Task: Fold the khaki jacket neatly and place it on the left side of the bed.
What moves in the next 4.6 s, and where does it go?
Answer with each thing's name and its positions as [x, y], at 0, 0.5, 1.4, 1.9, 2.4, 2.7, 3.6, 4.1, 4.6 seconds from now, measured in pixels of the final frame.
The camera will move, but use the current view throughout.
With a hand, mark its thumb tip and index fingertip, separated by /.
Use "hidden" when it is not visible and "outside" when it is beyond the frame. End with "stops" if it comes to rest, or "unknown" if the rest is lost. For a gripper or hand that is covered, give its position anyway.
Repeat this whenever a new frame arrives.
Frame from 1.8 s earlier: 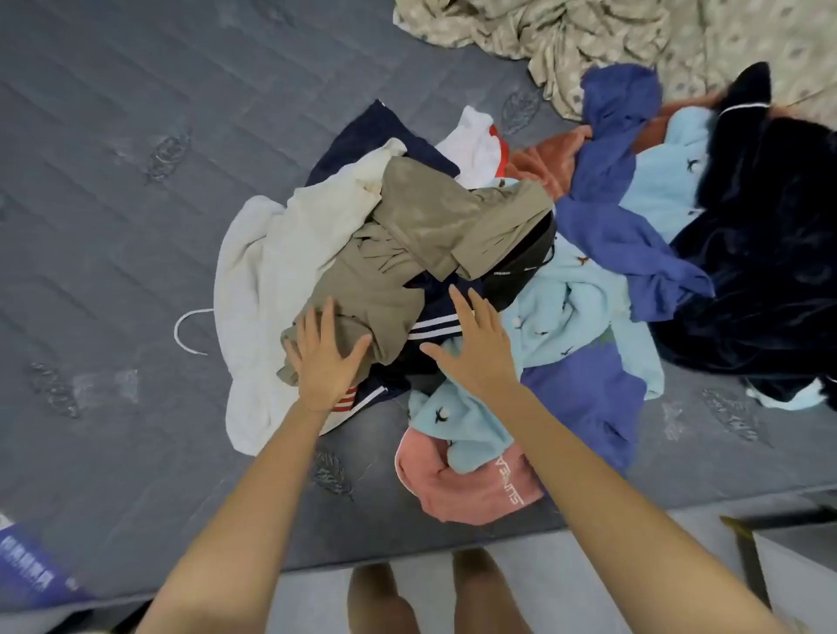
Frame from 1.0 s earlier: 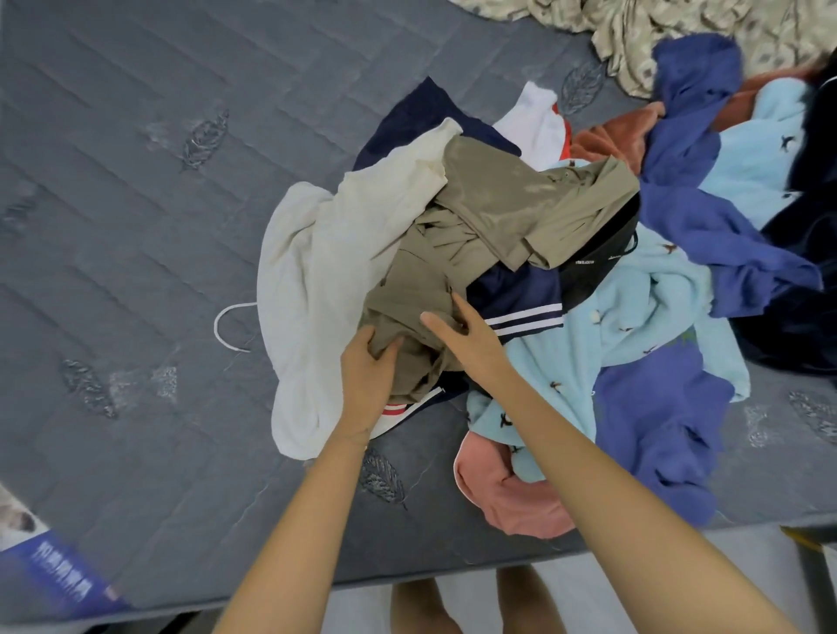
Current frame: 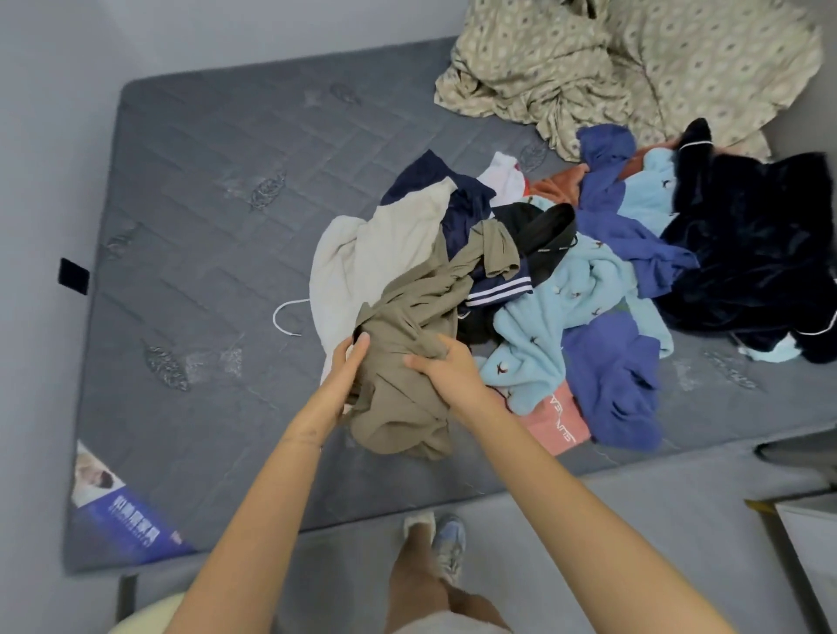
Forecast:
khaki jacket: [412, 340] [363, 397] [172, 319] [200, 335] [133, 350] [81, 328] [134, 305] [221, 295] [213, 274]
left hand: [371, 332]/[366, 331] [329, 349]/[333, 338] [141, 248]/[138, 218] [167, 265]/[169, 264] [39, 254]/[56, 240] outside [55, 163]/[70, 188] [179, 289]/[173, 293] [80, 195]/[84, 191]
right hand: [403, 357]/[404, 348] [363, 373]/[371, 369] [191, 213]/[194, 231] [165, 237]/[164, 236] [91, 277]/[107, 237] outside/[95, 233] [47, 240]/[86, 226] [157, 156]/[153, 182] [239, 148]/[254, 177]

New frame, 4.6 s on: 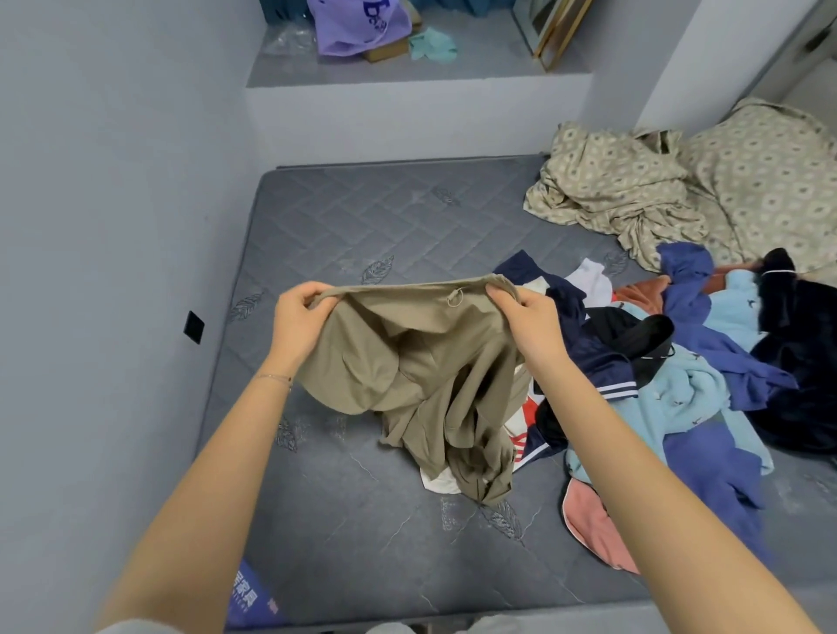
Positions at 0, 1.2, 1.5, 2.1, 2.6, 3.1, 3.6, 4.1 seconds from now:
khaki jacket: [429, 373] [342, 426] [286, 435] [171, 372] [271, 394] [70, 445] [136, 437] [233, 447]
left hand: [334, 299]/[341, 298] [290, 354]/[304, 354] [242, 366]/[270, 360] [78, 281]/[86, 275] [240, 318]/[242, 290] [45, 361]/[101, 308] outside [172, 345]/[165, 343]
right hand: [487, 286]/[498, 309] [346, 372]/[355, 335] [277, 397]/[261, 372] [201, 307]/[228, 323] [290, 287]/[296, 261] [258, 343]/[288, 293] [247, 400]/[259, 403] [345, 289]/[348, 297]

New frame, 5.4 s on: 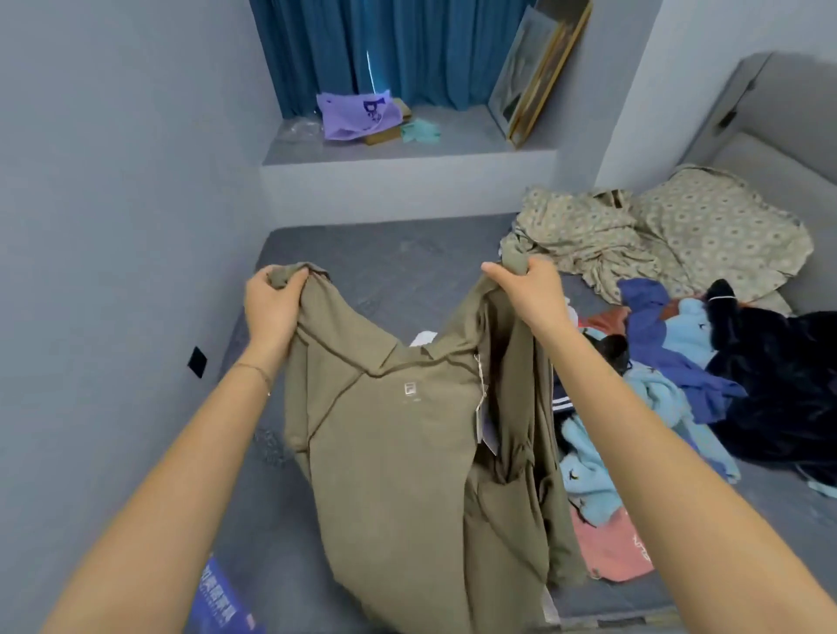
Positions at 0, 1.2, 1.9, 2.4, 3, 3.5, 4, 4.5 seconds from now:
khaki jacket: [425, 457] [416, 404] [409, 431] [409, 431] [410, 426] [414, 434] [398, 430] [385, 430]
left hand: [306, 269]/[301, 278] [361, 348]/[348, 347] [342, 429]/[322, 414] [324, 474]/[314, 474] [356, 455]/[359, 451] [370, 456]/[373, 453] [330, 450]/[322, 461] [309, 477]/[314, 470]
right hand: [482, 263]/[514, 281] [465, 341]/[484, 325] [388, 408]/[400, 382] [363, 458]/[372, 423] [374, 434]/[372, 440] [385, 430]/[381, 431] [359, 432]/[369, 417] [328, 453]/[336, 438]

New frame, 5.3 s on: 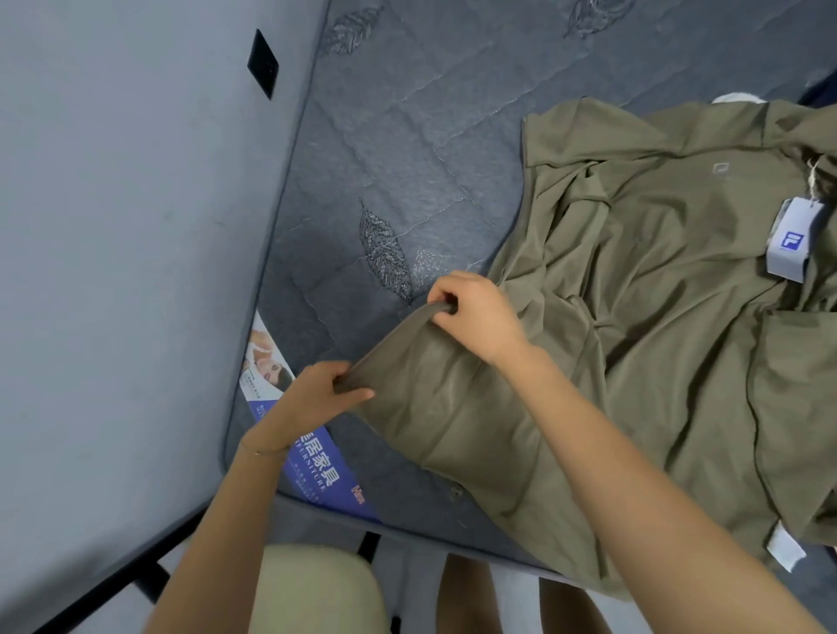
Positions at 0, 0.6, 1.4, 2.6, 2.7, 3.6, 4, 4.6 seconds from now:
khaki jacket: [628, 353] [639, 371] [675, 369] [632, 349] [633, 350] [633, 364] stops
left hand: [373, 393]/[354, 398] [423, 447]/[418, 428] [543, 285]/[551, 289] [543, 210]/[539, 233] [564, 194]/[556, 216] [767, 273]/[772, 227] [770, 361]/[819, 304] outside
right hand: [441, 314]/[433, 310] [445, 386]/[447, 385] [644, 445]/[675, 484] [626, 419]/[620, 431] [638, 427]/[638, 442] [724, 440]/[744, 437] [769, 445]/outside outside

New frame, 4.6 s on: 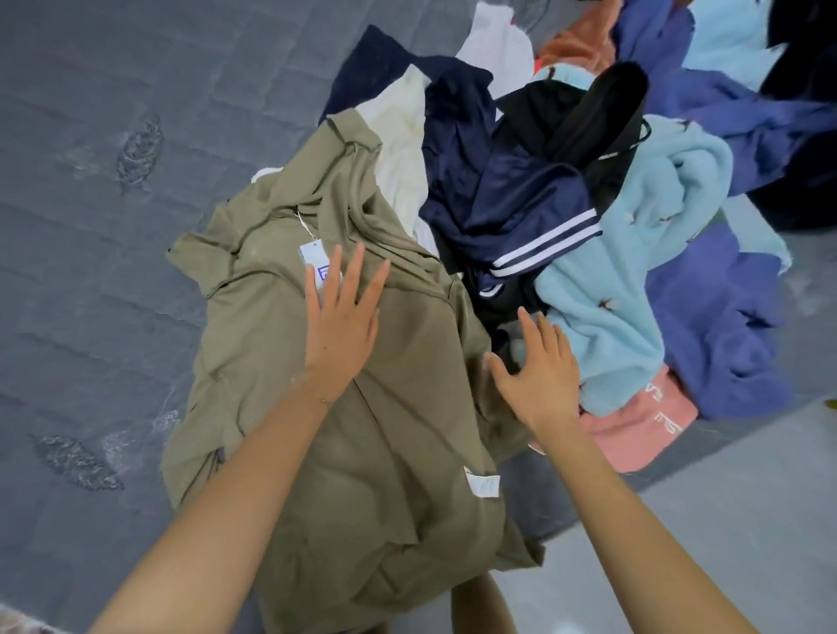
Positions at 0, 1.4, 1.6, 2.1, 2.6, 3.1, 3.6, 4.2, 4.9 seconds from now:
khaki jacket: [360, 392] [353, 386] [360, 383] [398, 362] [367, 379] [350, 386] [352, 376] [345, 376] [342, 386]
left hand: [370, 304]/[380, 258] [233, 211]/[249, 221] [247, 227]/[254, 226] [370, 148]/[382, 147] [288, 232]/[300, 231] [279, 281]/[280, 282] [272, 264]/[272, 271] [424, 507]/[435, 477] [423, 518]/[431, 475]
right hand: [489, 353]/[525, 311] [400, 313]/[433, 322] [433, 317]/[462, 330] [604, 272]/[605, 287] [492, 346]/[518, 349] [455, 494]/[464, 500] [460, 523]/[474, 539] [449, 509]/[456, 495] [465, 450]/[494, 415]

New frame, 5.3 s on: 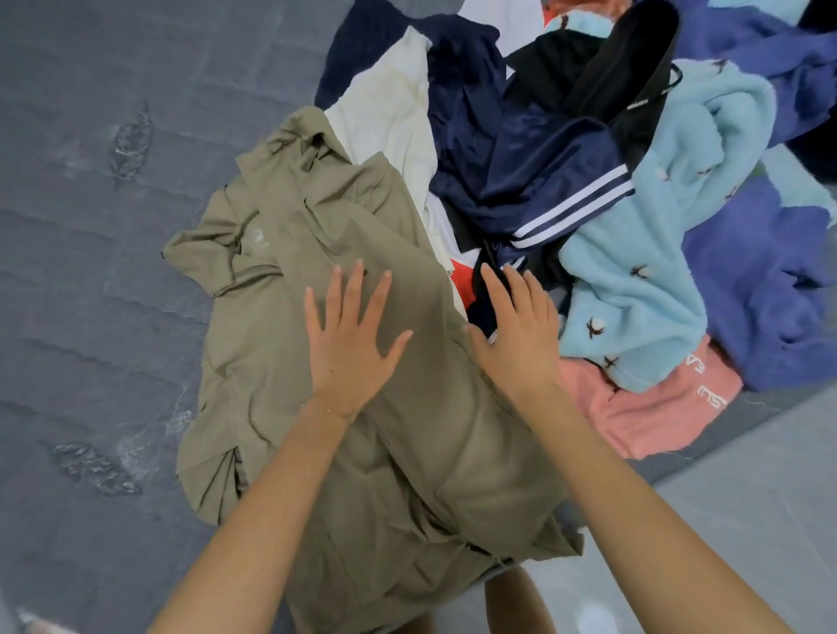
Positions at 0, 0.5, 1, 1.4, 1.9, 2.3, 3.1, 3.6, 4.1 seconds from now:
khaki jacket: [360, 386] [360, 386] [360, 349] [360, 352] [365, 339] [371, 330] [385, 335] [408, 329] [417, 318]
left hand: [404, 327]/[379, 275] [378, 281]/[345, 237] [416, 194]/[428, 169] [416, 204]/[418, 211] [404, 131]/[412, 138] [487, 164]/[492, 172] [571, 207]/[572, 213] [549, 130]/[555, 148] [565, 126]/[566, 146]
right hand: [469, 324]/[491, 270] [415, 237]/[429, 209] [436, 199]/[435, 209] [434, 218]/[432, 215] [440, 233]/[465, 251] [481, 179]/[496, 202] [568, 221]/[605, 245] [680, 184]/[698, 206] [630, 222]/[659, 228]

